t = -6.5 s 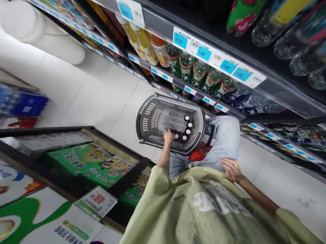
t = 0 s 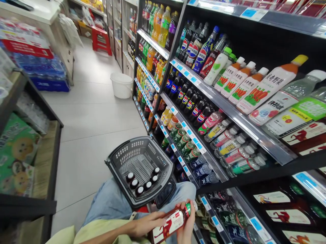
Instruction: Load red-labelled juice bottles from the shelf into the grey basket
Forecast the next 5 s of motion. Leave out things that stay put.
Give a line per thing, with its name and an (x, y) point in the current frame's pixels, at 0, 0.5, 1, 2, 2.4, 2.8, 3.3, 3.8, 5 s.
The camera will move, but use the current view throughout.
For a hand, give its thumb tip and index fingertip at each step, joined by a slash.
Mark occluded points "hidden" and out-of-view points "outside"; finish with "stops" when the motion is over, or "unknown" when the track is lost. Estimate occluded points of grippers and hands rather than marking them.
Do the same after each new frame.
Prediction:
red-labelled juice bottle: (172, 223) (172, 221) (170, 218) (169, 212) (166, 209) (162, 205) (162, 206) (168, 204) (155, 228)
left hand: (166, 223)/(168, 223) (166, 232)/(167, 223) unknown
right hand: (191, 201)/(186, 204) (190, 198)/(186, 202) (186, 197)/(183, 204) (183, 187)/(176, 186) (182, 189)/(173, 188) (174, 188)/(170, 191) (175, 188)/(170, 191) (173, 189)/(172, 186) (160, 210)/(156, 209)

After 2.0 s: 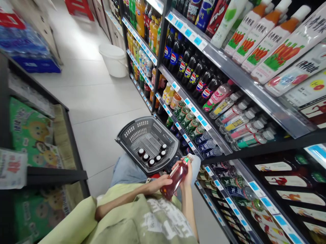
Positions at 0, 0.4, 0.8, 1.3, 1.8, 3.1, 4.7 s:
red-labelled juice bottle: (176, 178) (173, 176) (169, 173) (169, 174) (175, 172) (166, 189) (138, 151)
left hand: (173, 181)/(177, 186) (169, 168)/(175, 185) (164, 165)/(173, 181) (165, 165)/(175, 181) (169, 184)/(174, 175) (167, 167)/(161, 171) (139, 150)/(139, 151)
right hand: (187, 159)/(181, 159) (187, 161)/(179, 161) (179, 160)/(176, 163) (180, 160)/(176, 163) (178, 161)/(177, 159) (168, 177)/(165, 176) (176, 202)/(172, 191)

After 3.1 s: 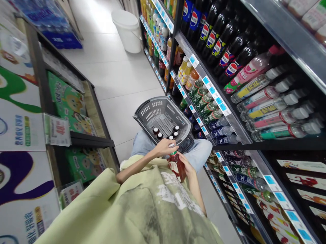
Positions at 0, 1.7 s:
red-labelled juice bottle: (176, 165) (152, 128)
left hand: (178, 146)/(172, 149) (153, 127)/(153, 128)
right hand: (179, 155)/(176, 154) (184, 176)/(182, 167)

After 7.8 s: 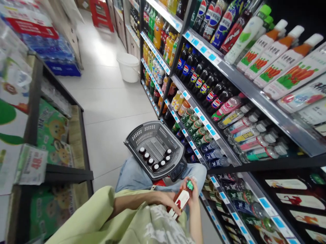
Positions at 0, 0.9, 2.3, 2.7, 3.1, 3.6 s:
red-labelled juice bottle: (181, 199) (189, 201) (185, 198) (181, 194) (182, 193) (170, 189)
left hand: (178, 219)/(179, 211) (184, 214)/(186, 207) (179, 214)/(185, 194) (180, 203)/(182, 188) (181, 198)/(178, 194) (176, 176)/(175, 168)
right hand: (190, 178)/(186, 181) (199, 181)/(193, 174) (195, 183)/(191, 177) (194, 181)/(191, 175) (193, 182)/(190, 177) (164, 185)/(166, 176)

